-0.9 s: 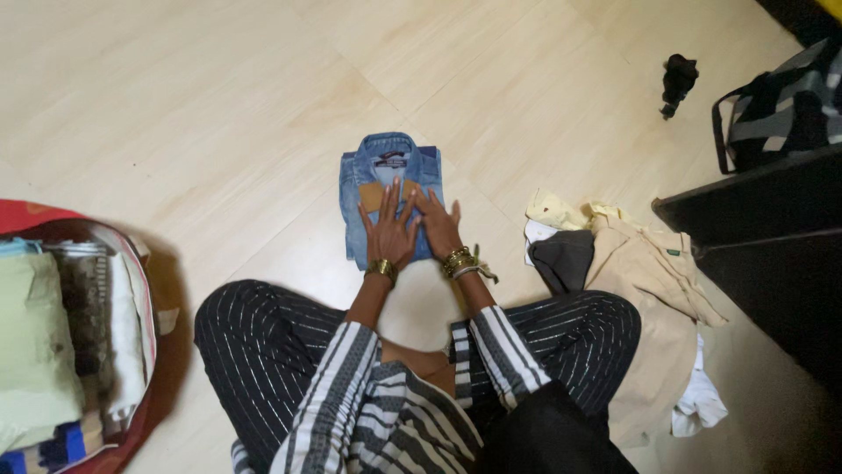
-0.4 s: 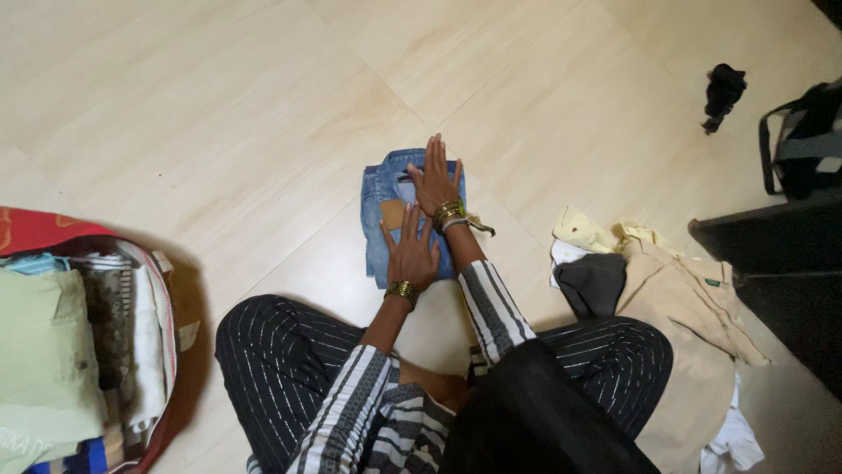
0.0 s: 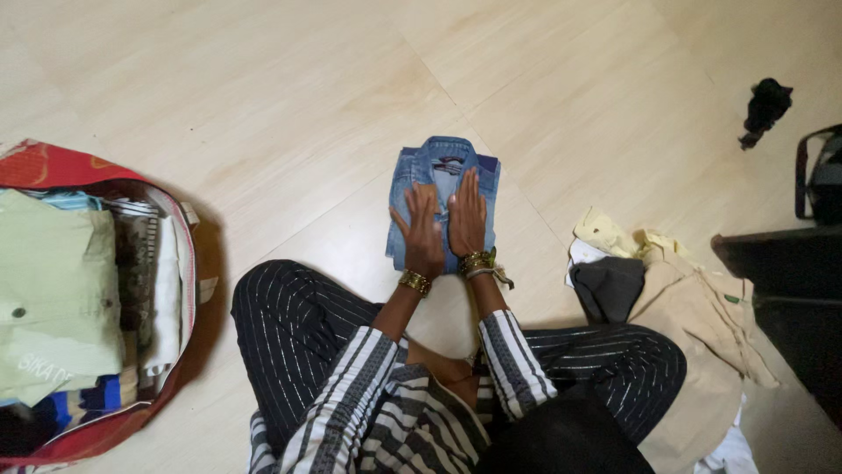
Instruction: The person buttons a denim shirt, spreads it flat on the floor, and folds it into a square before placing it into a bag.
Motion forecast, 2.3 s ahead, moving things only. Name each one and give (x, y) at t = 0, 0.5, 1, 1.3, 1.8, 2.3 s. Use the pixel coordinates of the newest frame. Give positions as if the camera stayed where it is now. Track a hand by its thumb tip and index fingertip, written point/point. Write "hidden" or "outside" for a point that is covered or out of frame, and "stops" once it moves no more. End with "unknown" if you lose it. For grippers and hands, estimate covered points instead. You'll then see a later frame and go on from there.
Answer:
folded blue denim shirt: (443, 208) (443, 208) (443, 208) (425, 248) outside outside
left hand: (441, 226)/(430, 198) (435, 168)/(407, 144) (402, 199)/(376, 175) (432, 248)/(384, 233) (52, 364)/(45, 330) outside
right hand: (454, 196)/(468, 172) (451, 201)/(467, 175) (483, 195)/(516, 195) (454, 210)/(485, 209) (154, 202)/(151, 138) (13, 332)/outside

